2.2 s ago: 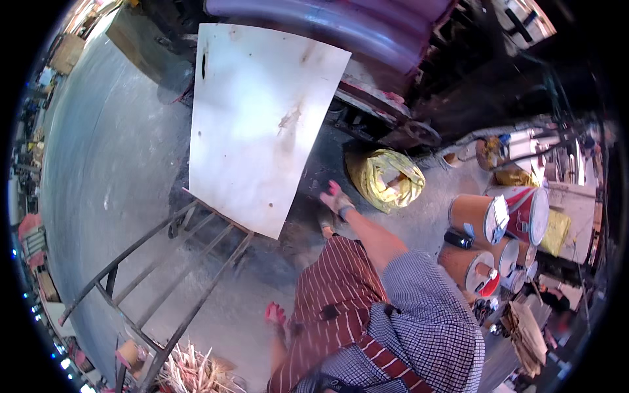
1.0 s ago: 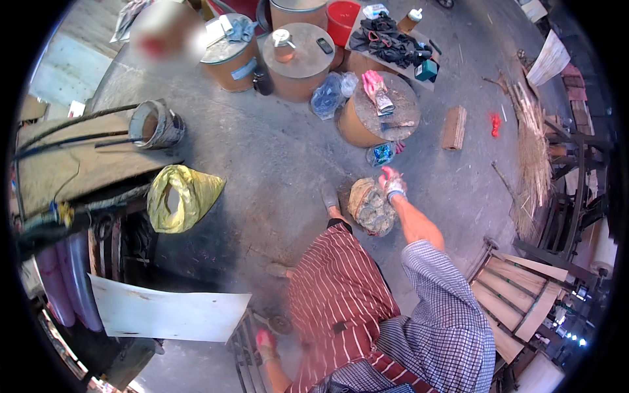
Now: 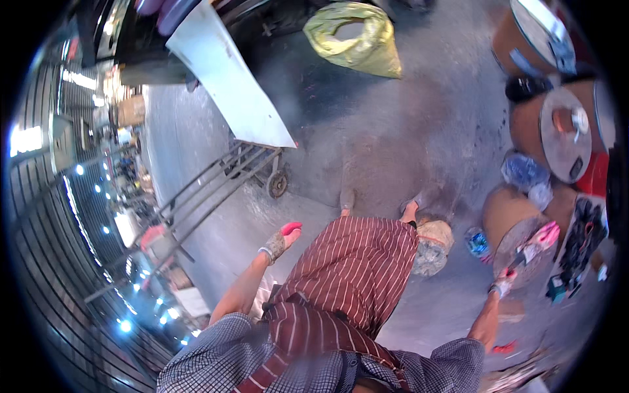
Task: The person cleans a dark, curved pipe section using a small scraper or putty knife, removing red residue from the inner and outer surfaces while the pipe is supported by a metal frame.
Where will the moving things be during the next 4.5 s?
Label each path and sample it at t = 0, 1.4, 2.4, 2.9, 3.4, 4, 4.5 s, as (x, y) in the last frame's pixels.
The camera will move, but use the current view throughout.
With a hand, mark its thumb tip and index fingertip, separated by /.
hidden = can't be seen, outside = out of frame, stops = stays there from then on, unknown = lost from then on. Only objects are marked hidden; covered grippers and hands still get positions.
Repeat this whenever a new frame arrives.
small metal scraper: (514, 264) (153, 309) (143, 327) (137, 334) (134, 333) (144, 316) (135, 328)
left hand: (299, 231)/(300, 226) (176, 334)/(175, 332) (140, 328)/(147, 318) (145, 335)/(146, 325) (147, 324)/(150, 323) (146, 326)/(152, 322) (148, 329)/(152, 324)
right hand: (506, 267)/(512, 267) (162, 296)/(161, 285) (156, 313)/(158, 309) (151, 323)/(154, 323) (146, 320)/(151, 320) (154, 297)/(159, 299) (149, 316)/(154, 319)

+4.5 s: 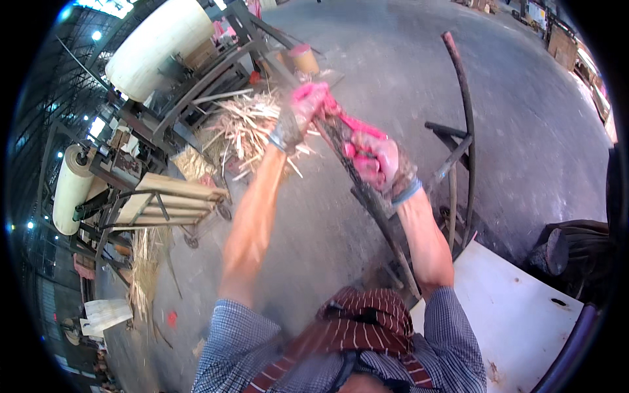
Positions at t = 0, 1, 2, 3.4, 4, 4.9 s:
small metal scraper: (344, 136) (334, 154) (360, 159) (353, 139) (362, 154) (354, 145)
left hand: (320, 83)/(331, 96) (322, 137)/(324, 109) (327, 95)/(333, 91) (326, 85)/(328, 89) (317, 78)/(323, 86) (323, 80)/(317, 100)
right hand: (358, 141)/(343, 134) (344, 168)/(337, 146) (386, 188)/(383, 173) (356, 148)/(351, 132) (375, 176)/(371, 157) (366, 160)/(356, 142)

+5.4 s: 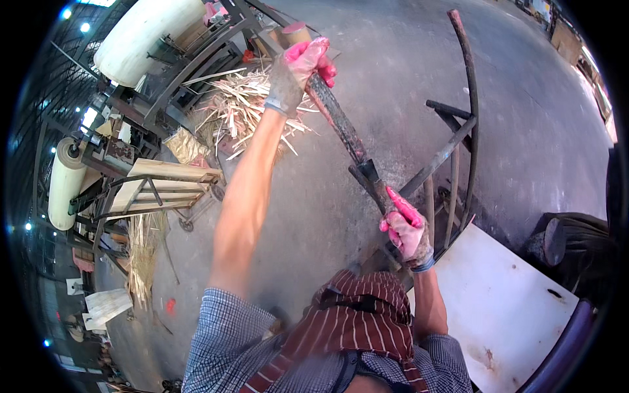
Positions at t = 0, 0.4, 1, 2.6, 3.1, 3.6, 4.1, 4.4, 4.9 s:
small metal scraper: (379, 190) (343, 149) (344, 138) (370, 138) (371, 144) (377, 143) (369, 174) (361, 165) (337, 135)
clump of dried pink residue: hidden hidden hidden (316, 82) (326, 83) (329, 93) (330, 95) (322, 97) (314, 84)
left hand: (320, 41)/(322, 59) (301, 48)/(322, 72) (309, 54)/(327, 72) (334, 67)/(331, 65) (307, 55)/(327, 64) (317, 64)/(332, 69) (308, 89)/(319, 77) (306, 69)/(325, 60) (318, 73)/(330, 66)
right hand: (392, 214)/(388, 195) (347, 181)/(352, 159) (350, 170)/(354, 145) (376, 175)/(383, 144) (378, 180)/(385, 150) (382, 178)/(389, 149) (376, 204)/(386, 178) (358, 195)/(373, 172) (334, 159)/(345, 135)

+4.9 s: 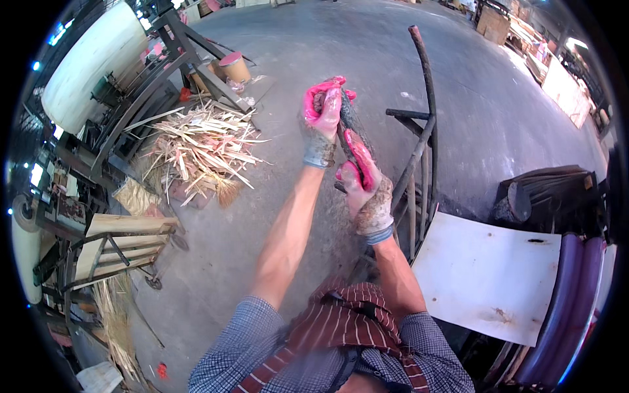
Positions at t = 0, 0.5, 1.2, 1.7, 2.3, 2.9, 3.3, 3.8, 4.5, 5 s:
small metal scraper: (347, 149) (355, 164) (344, 149) (367, 188) (370, 165) (373, 175) (373, 132) (350, 129) (350, 140) (315, 123)
clump of dried pink residue: (320, 101) hidden hidden hidden (356, 103) (368, 97) (377, 93) (378, 111) (378, 109) (365, 136)
left hand: (327, 89)/(334, 83) (328, 89)/(335, 81) (318, 86)/(330, 83) (323, 82)/(341, 82) (344, 83)/(367, 92) (358, 74)/(370, 87) (383, 65)/(391, 91) (385, 83)/(388, 112) (391, 81)/(396, 113) (393, 109)/(394, 137)
right hand: (348, 173)/(354, 149) (355, 196)/(363, 177) (345, 184)/(352, 168) (361, 207)/(371, 191) (354, 190)/(370, 175) (371, 206)/(379, 189) (378, 184)/(385, 150) (302, 186)/(328, 142) (296, 171)/(332, 160) (268, 122)/(302, 137)

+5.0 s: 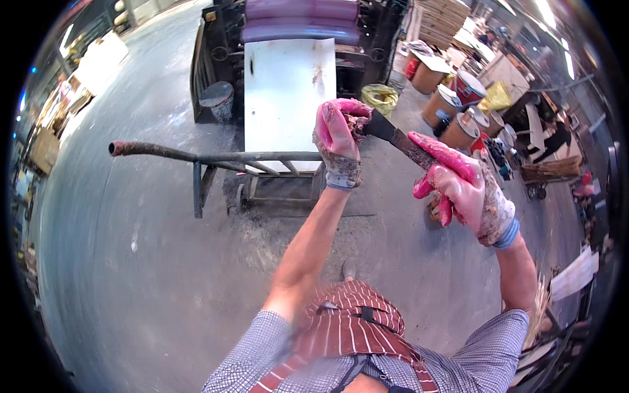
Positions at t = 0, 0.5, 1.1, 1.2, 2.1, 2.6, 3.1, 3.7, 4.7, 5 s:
small metal scraper: (401, 141) (398, 140) (393, 128) (371, 121) (357, 153) (346, 149) (344, 160) (379, 175) (372, 154) (387, 149)
left hand: (323, 102)/(347, 102) (334, 104)/(357, 104) (321, 110)/(342, 101) (330, 108)/(339, 100) (322, 103)/(331, 97) (304, 101)/(328, 100) (289, 102)/(333, 105) (300, 132)/(327, 147) (349, 119)/(378, 122) (350, 118)/(379, 114)
right hand: (439, 171)/(418, 145) (432, 176)/(417, 144) (424, 146)/(402, 126) (407, 137)/(382, 118) (367, 171)/(362, 151) (360, 172)/(359, 151) (358, 188)/(357, 171) (390, 217)/(395, 198) (395, 196)/(400, 183) (427, 205)/(415, 172)

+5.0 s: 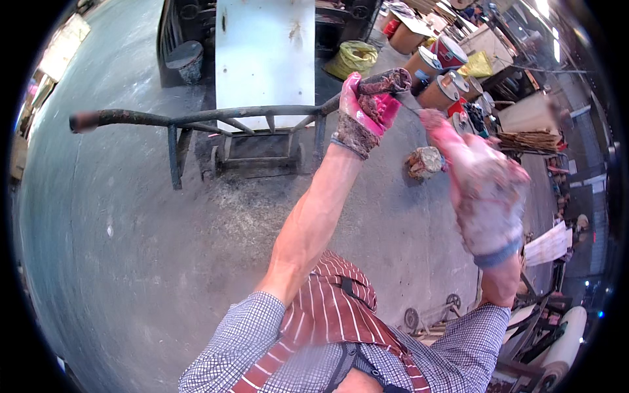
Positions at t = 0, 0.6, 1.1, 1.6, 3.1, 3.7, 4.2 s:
small metal scraper: (413, 110) (401, 108) (392, 108) (390, 104) (408, 127) (419, 127) (384, 119)
clump of dried pink residue: hidden hidden hidden hidden (391, 136) (382, 128) (379, 125)
left hand: (360, 73)/(393, 72) (351, 75)/(386, 76) (343, 72)/(380, 82) (330, 67)/(374, 80) (381, 91)/(402, 104) stops
right hand: (451, 171)/(442, 137) (439, 173)/(438, 145) (425, 141)/(423, 120) (417, 120)/(412, 112) (406, 169)/(411, 158) (426, 171)/(432, 169) (398, 161)/(400, 146)

